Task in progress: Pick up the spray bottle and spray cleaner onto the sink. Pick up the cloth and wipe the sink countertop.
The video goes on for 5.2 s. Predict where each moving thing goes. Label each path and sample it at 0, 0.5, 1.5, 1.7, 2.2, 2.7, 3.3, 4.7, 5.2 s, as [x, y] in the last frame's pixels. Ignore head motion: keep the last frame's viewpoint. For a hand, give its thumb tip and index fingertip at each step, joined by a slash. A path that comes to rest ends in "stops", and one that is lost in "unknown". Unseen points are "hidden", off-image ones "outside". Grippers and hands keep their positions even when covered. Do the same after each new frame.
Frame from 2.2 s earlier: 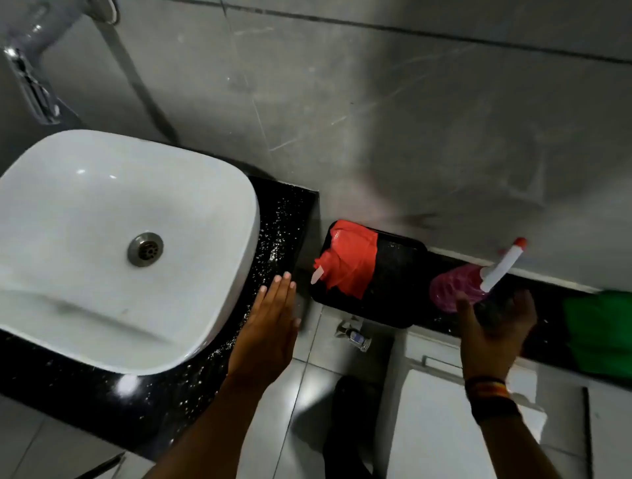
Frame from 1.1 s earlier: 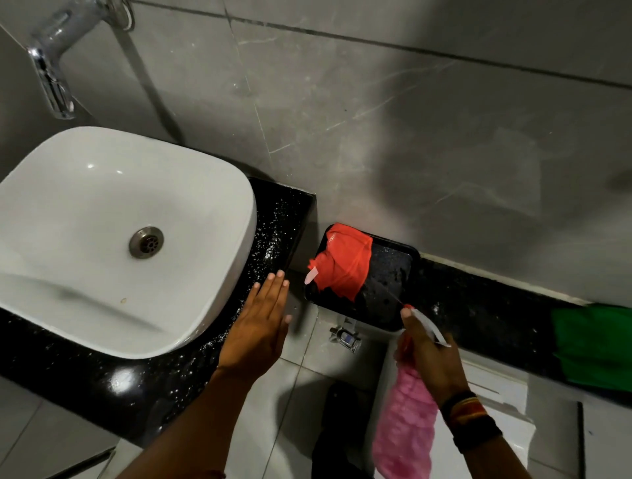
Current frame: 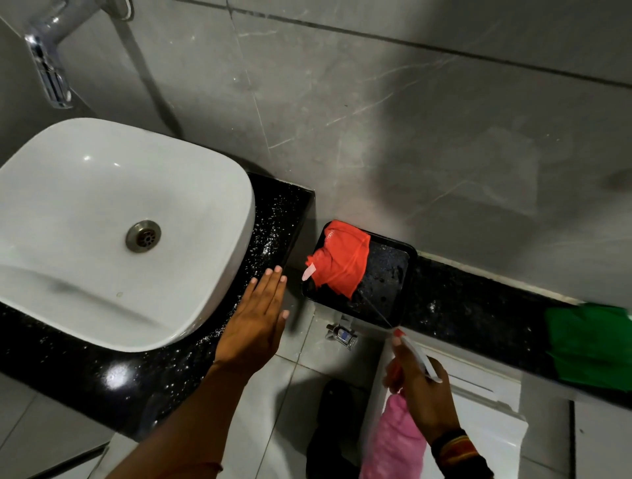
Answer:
pink spray bottle: [398, 423] [403, 416] [434, 360] [461, 298] [468, 284] stops
red cloth: [341, 258] [341, 258] [341, 258] [341, 258] [341, 258] [335, 255] [355, 279] [295, 201] [290, 224]
right hand: [399, 340]/[387, 368] [412, 332]/[402, 326] [455, 304]/[452, 299] [477, 259]/[489, 251] [421, 298]/[428, 296] [339, 244]/[341, 248] [372, 271]/[384, 272] [258, 217]/[244, 194] [264, 239]/[255, 205]

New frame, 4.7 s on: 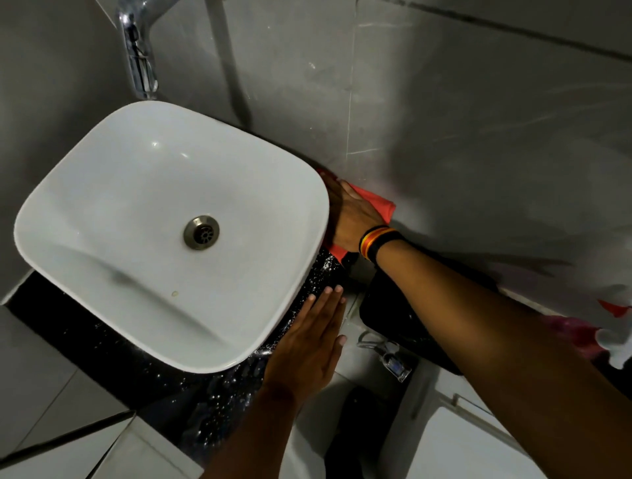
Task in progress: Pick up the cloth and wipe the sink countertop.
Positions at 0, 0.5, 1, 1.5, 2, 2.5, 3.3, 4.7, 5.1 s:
red cloth: [363, 212] [355, 239] [296, 337] [218, 440] [185, 396] [162, 401] [73, 279] [195, 437] [228, 451]
left hand: [341, 334]/[339, 296] [334, 347]/[333, 306] [254, 435]/[254, 382] [173, 465]/[176, 406] [132, 441]/[130, 387] [183, 397]/[201, 354] [78, 261]/[69, 238] outside/[133, 451] [200, 467]/[194, 415]
right hand: [321, 226]/[309, 198] [325, 251]/[320, 213] [287, 342]/[293, 305] [203, 456]/[209, 392] [157, 416]/[186, 360] [213, 398]/[247, 360] [219, 393]/[249, 357] outside/[187, 415] [224, 468]/[220, 421]

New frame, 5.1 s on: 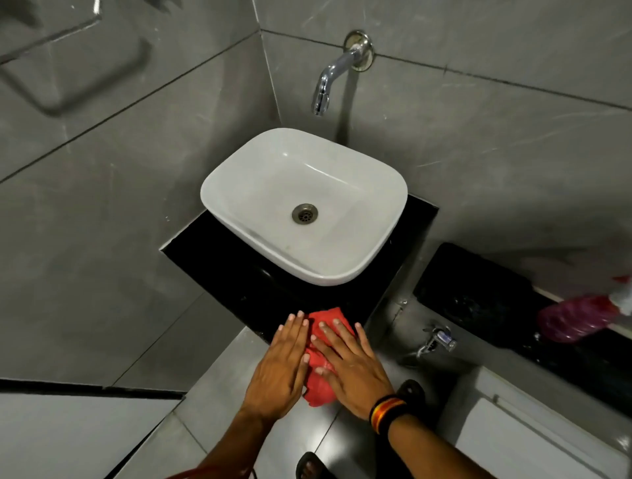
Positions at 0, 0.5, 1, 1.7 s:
red cloth: [324, 354] [407, 249] [435, 245] [455, 270]
left hand: [308, 354]/[304, 321] [374, 326]/[374, 297] [375, 324]/[375, 298] [398, 318]/[398, 291]
right hand: [320, 366]/[316, 336] [403, 248]/[408, 227] [448, 234]/[462, 223] [445, 269]/[464, 249]

